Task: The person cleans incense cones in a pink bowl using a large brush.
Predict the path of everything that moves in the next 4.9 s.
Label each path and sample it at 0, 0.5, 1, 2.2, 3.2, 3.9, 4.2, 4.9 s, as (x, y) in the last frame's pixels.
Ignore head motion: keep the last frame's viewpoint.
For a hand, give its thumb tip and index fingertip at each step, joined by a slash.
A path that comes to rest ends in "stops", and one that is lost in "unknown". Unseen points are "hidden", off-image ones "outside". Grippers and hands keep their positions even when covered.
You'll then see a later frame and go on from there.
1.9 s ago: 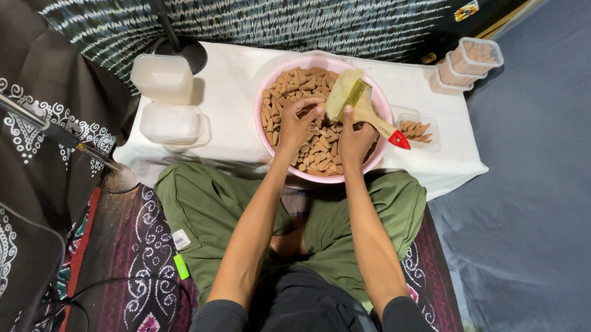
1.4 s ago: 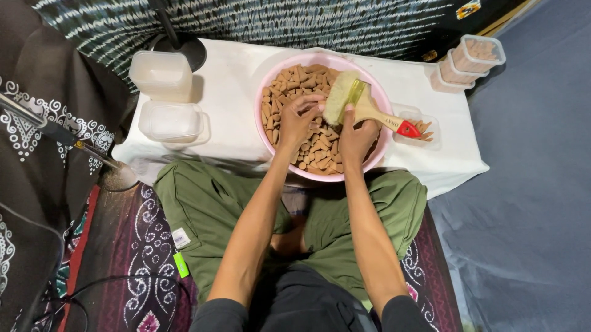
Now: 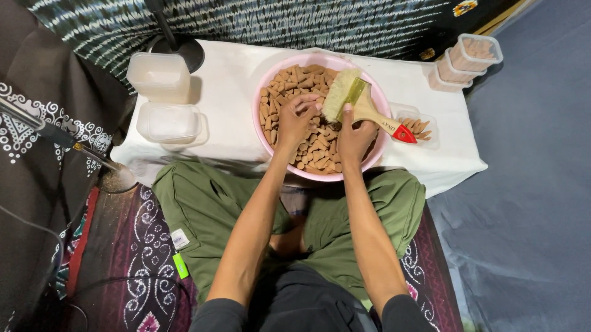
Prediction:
left hand: (320, 105)/(318, 97) (318, 101)/(322, 96) (321, 102)/(319, 95) (318, 104)/(317, 92) (312, 95)/(311, 89) (321, 104)/(319, 99) (319, 101)/(320, 97) (322, 94)/(320, 93)
right hand: (347, 106)/(356, 102) (346, 108)/(354, 102) (345, 112)/(353, 106) (345, 109)/(351, 104) (338, 117)/(344, 111) (346, 107)/(350, 103) (347, 111)/(352, 106) (354, 108)/(362, 104)

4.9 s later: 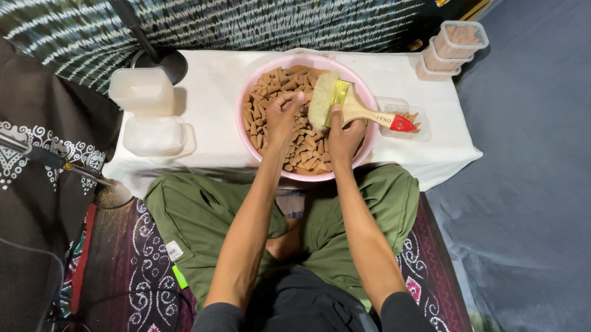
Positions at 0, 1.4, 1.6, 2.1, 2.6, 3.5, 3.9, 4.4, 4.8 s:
large wooden brush with red handle tip: (354, 107) (463, 120) (466, 118) (407, 94) (333, 99) (336, 104) (328, 110) stops
left hand: (303, 95)/(302, 94) (405, 117)/(405, 119) (404, 109)/(411, 112) (312, 85)/(321, 84) (282, 119)/(285, 110) (298, 111)/(294, 102) (283, 103)/(285, 96) (290, 105)/(288, 98) (285, 104)/(284, 96)
right hand: (336, 107)/(345, 101) (452, 112)/(457, 108) (455, 110)/(461, 106) (387, 91)/(402, 86) (313, 103)/(327, 98) (319, 102)/(332, 97) (311, 116)/(320, 108) (311, 117)/(319, 110) (308, 119)/(314, 114)

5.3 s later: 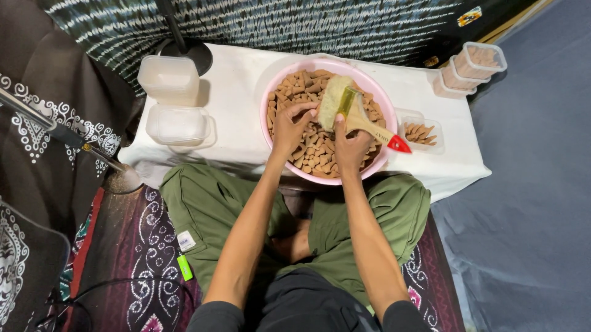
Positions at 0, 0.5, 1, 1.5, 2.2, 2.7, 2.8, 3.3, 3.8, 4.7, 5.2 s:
right hand: (340, 115)/(350, 110) (336, 120)/(343, 115) (343, 115)/(351, 111) (339, 118)/(344, 112) (335, 123)/(340, 119) (338, 119)/(346, 114) (333, 123)/(340, 117) (338, 119)/(346, 112) (343, 114)/(350, 109) (341, 117)/(348, 111) (331, 123)/(337, 116)

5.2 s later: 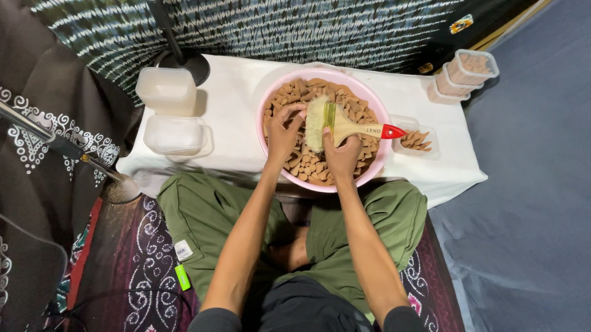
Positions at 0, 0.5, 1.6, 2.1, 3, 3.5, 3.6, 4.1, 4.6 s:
large wooden brush with red handle tip: (344, 126) (355, 122) (355, 122) (339, 127) (369, 126) (469, 134) (475, 137) (475, 138) (470, 139)
small brown incense cone: (304, 112) (310, 117) (311, 120) (299, 109) (331, 112) (416, 119) (416, 123) hidden hidden
left hand: (304, 108)/(306, 103) (312, 116)/(313, 109) (312, 123)/(305, 105) (297, 110)/(295, 104) (333, 111)/(325, 101) (411, 117)/(417, 114) (420, 122)/(416, 119) (412, 135)/(411, 132) (411, 137)/(412, 133)
right hand: (327, 130)/(332, 123) (336, 122)/(345, 118) (337, 122)/(343, 119) (323, 135)/(328, 130) (350, 132)/(360, 127) (451, 129)/(460, 126) (459, 131)/(468, 127) stops

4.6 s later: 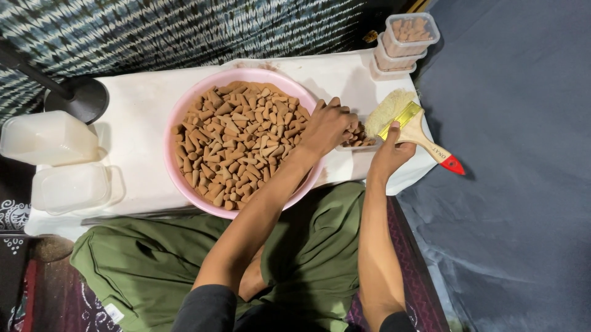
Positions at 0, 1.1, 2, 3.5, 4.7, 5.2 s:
large wooden brush with red handle tip: (412, 130) (318, 111) (251, 133) (262, 145) (264, 144) (254, 149)
small brown incense cone: hidden hidden (194, 137) (212, 148) (214, 146) (208, 147)
left hand: (348, 136)/(348, 133) (221, 120)/(224, 118) (189, 133)/(191, 127) (211, 149)/(211, 138) (213, 149)/(214, 139) (208, 148)/(209, 138)
right hand: (393, 124)/(404, 118) (299, 118)/(312, 110) (227, 142)/(239, 133) (240, 153)/(252, 147) (242, 150)/(256, 141) (234, 155)/(245, 149)

